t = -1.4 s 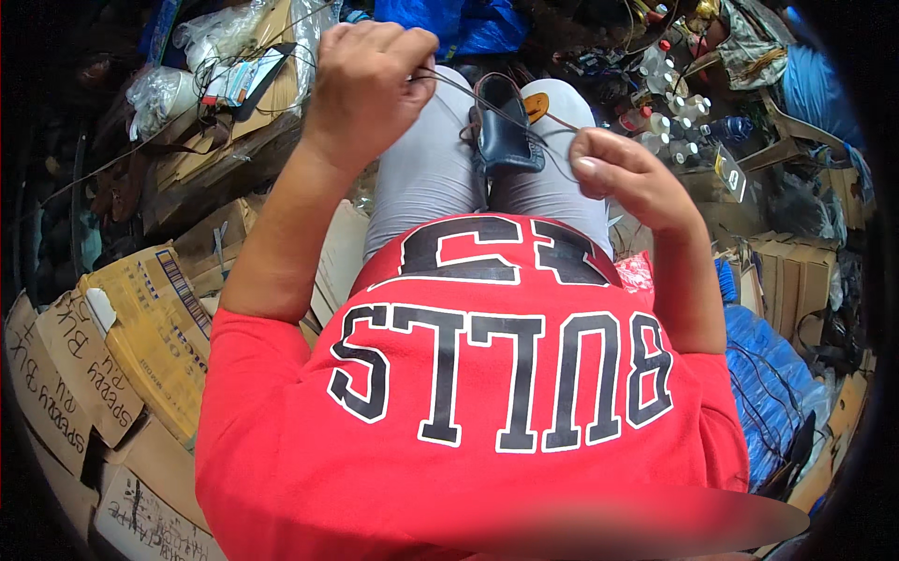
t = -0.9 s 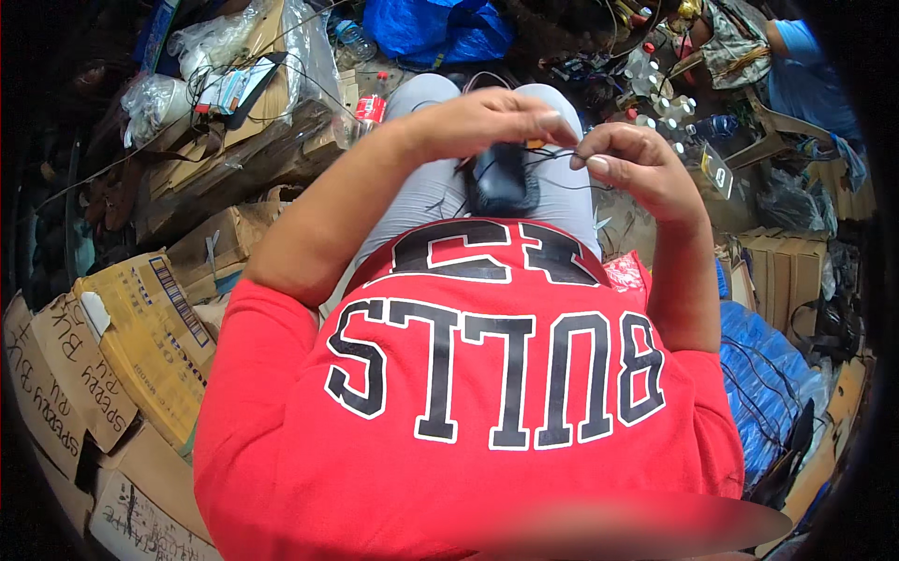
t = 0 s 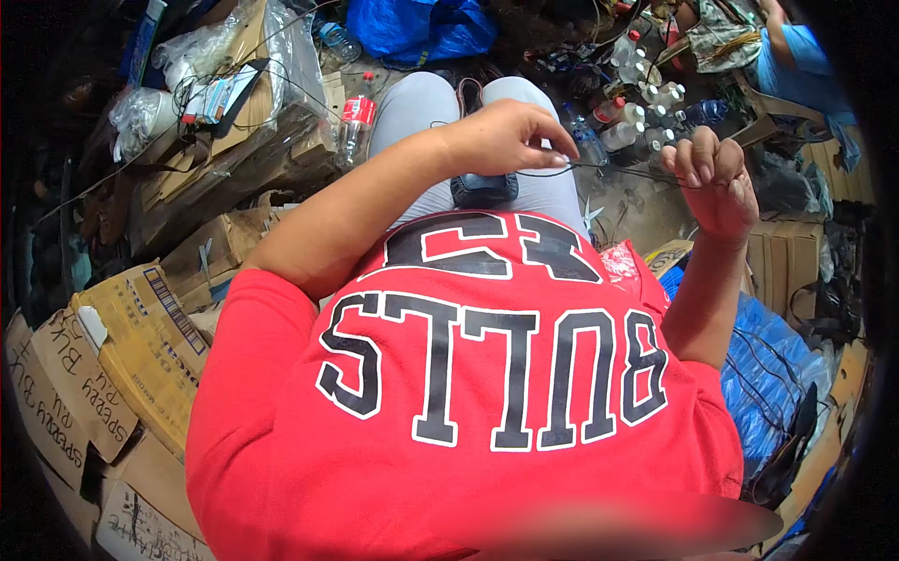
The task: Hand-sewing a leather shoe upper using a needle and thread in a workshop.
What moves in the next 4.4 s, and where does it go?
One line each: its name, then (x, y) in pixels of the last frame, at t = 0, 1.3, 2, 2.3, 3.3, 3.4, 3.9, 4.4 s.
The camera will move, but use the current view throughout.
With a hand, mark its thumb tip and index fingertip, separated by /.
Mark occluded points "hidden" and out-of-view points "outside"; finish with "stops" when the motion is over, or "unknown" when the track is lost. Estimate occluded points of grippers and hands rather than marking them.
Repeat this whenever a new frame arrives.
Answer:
black thread with needle: (618, 167) (630, 137) (586, 141) (542, 137) (531, 104) (537, 106) (563, 106) (517, 129)
left hand: (559, 164)/(564, 157) (540, 100)/(552, 137) (568, 144)/(573, 135) (526, 119)/(531, 124) (478, 95)/(478, 99) (470, 97)/(473, 101) (490, 115)/(498, 112) (487, 111)/(500, 113)
right hand: (740, 196)/(727, 191) (765, 116)/(747, 103) (714, 102)/(702, 93) (599, 126)/(607, 89) (588, 136)/(594, 139) (609, 134)/(610, 138) (667, 106)/(658, 97) (543, 140)/(533, 122)

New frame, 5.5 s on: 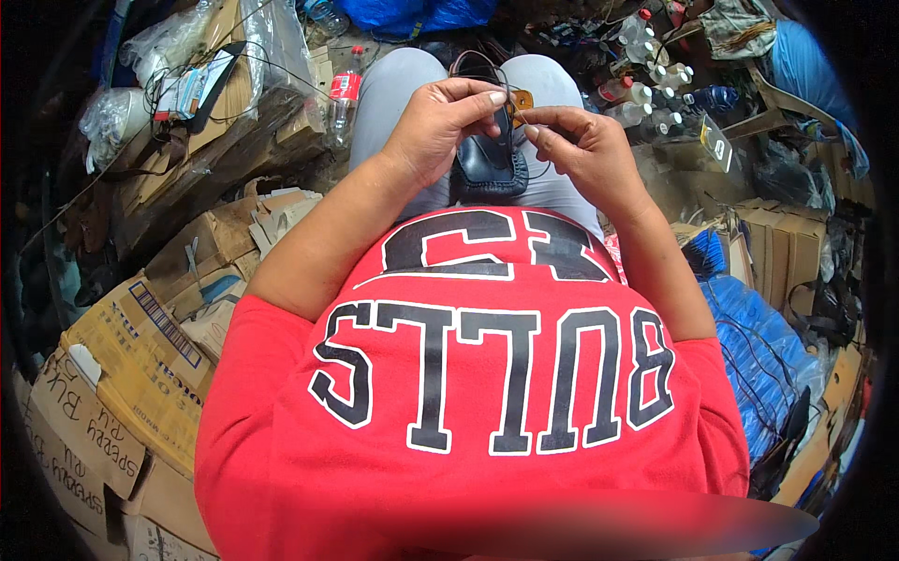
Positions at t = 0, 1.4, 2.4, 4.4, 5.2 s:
dark blue leather shoe upper: (490, 154) (490, 154) (490, 154) (490, 154) (471, 132)
black thread with needle: (513, 112) (519, 115) (538, 128) (548, 142) (395, 166)
left hand: (497, 96)/(509, 95) (511, 109)/(518, 106) (524, 115)/(526, 110) (407, 208)/(403, 204) (276, 303)/(294, 261)
right hand: (530, 133)/(523, 122) (524, 125)/(521, 120) (553, 102)/(548, 82) unknown

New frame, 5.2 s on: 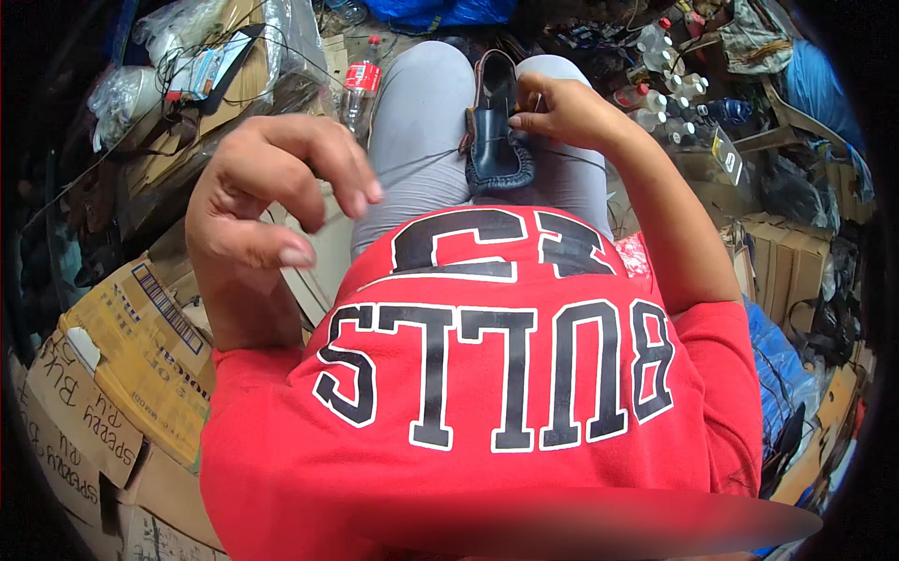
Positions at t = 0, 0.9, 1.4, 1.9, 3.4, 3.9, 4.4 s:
dark blue leather shoe upper: (496, 129) (535, 81) (505, 100) (519, 95) stops
black thread with needle: (421, 158) (268, 114) (444, 125) (505, 112) (517, 117) (523, 105) (521, 110)
right hand: (516, 121)/(519, 100) (580, 100)/(567, 85) (537, 133)/(533, 108) (548, 135)/(546, 110) (545, 119)/(534, 101) (541, 105)/(533, 95) (539, 104)/(531, 94)

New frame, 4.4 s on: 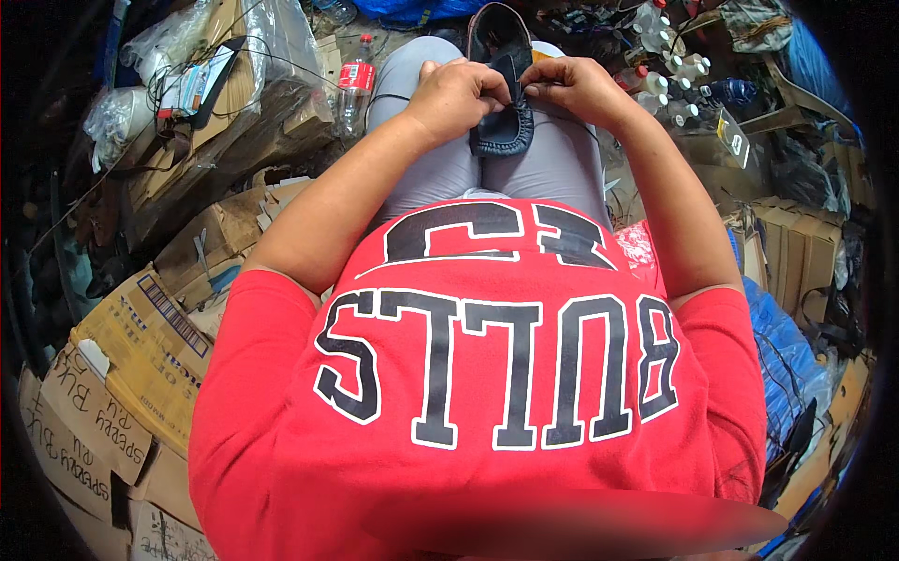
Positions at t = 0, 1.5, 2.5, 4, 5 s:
dark blue leather shoe upper: (504, 81) (504, 100) (505, 93) (516, 91) (508, 78)
black thread with needle: (511, 101) (536, 93) (573, 115) hidden (476, 118)
left hand: (499, 107)/(503, 100) (518, 85)/(503, 83) (516, 81)/(501, 91) (515, 75)/(529, 61) (513, 140)/(492, 133)
right hand: (530, 93)/(522, 84) (543, 86)/(535, 86) (800, 151)/(797, 139) (535, 113)/(540, 92) (516, 77)/(505, 60)

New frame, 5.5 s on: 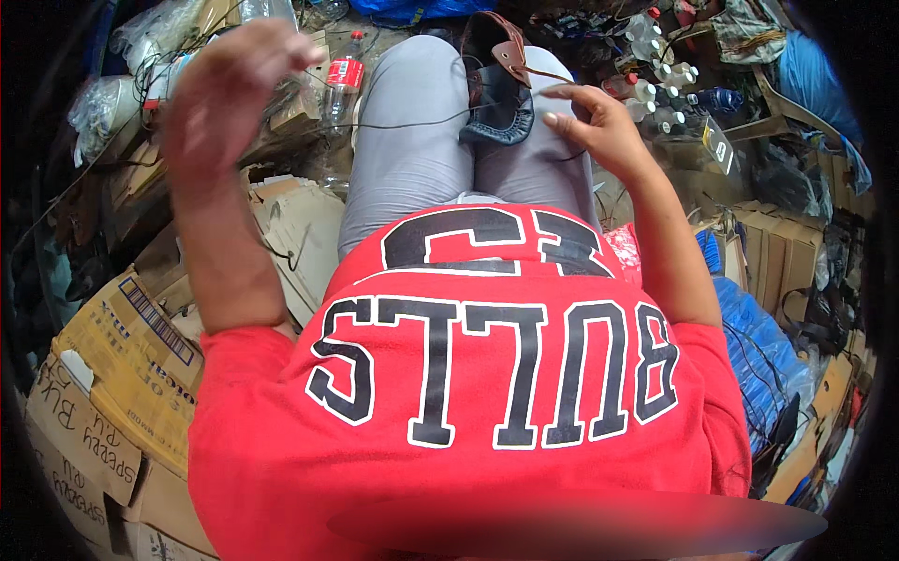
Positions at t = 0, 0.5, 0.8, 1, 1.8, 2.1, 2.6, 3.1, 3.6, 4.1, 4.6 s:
black thread with needle: (400, 125) (542, 156) (570, 110) (601, 127) (517, 107) (517, 110) (527, 110) (556, 91) (559, 119) (536, 92) (561, 109)
left hand: (221, 83)/(289, 89) (513, 80)/(521, 54) (501, 79)/(518, 54) (519, 92)/(528, 57) (512, 97)/(508, 59) (504, 110)/(505, 98) (507, 109)/(506, 96) (518, 103)/(513, 93) (484, 108)/(479, 101) (511, 67)/(508, 67) (489, 84)/(483, 85)
right hand: (551, 107)/(548, 88) (548, 165)/(556, 145) (626, 146)/(633, 147) (645, 153)/(651, 151) (538, 117)/(527, 96) (549, 113)/(538, 99) (555, 115)/(539, 98) (590, 105)/(581, 96) (642, 126)/(630, 117) (549, 106)/(549, 101) (580, 117)/(596, 126)

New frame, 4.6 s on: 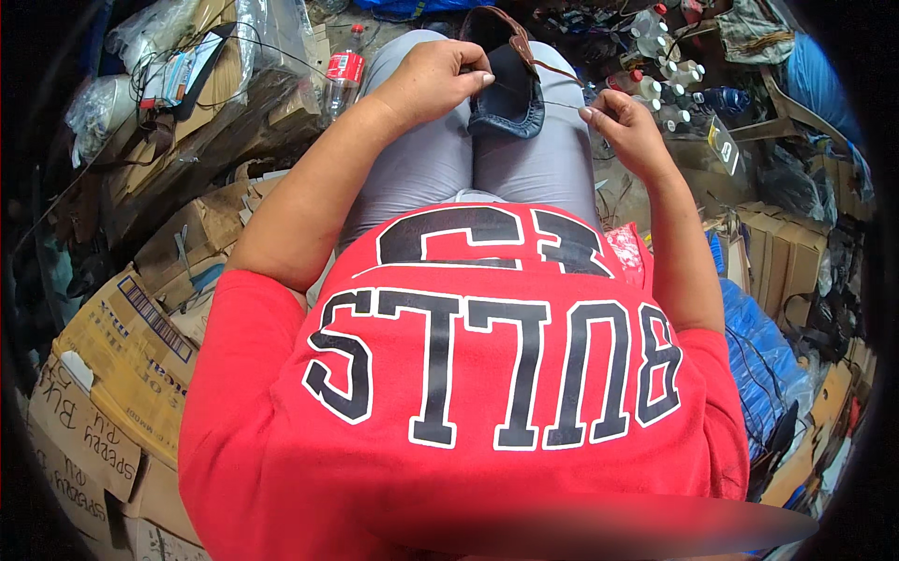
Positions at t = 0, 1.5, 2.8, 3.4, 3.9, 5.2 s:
dark blue leather shoe upper: (506, 81) (504, 90) (507, 80) (518, 87) (514, 78) (515, 103)
black thread with needle: (562, 105) (540, 133) (469, 94) (380, 89) (388, 88) (545, 109)
left hand: (486, 79)/(481, 80) (517, 86)/(517, 55) (430, 67)/(456, 76) (510, 93)/(531, 79) (506, 103)/(504, 95) (524, 105)/(529, 93)
right hand: (581, 113)/(597, 122) (545, 137)/(544, 128) (547, 94)/(547, 86) (544, 91)/(540, 81) (540, 85)/(539, 85) (559, 114)/(562, 115)

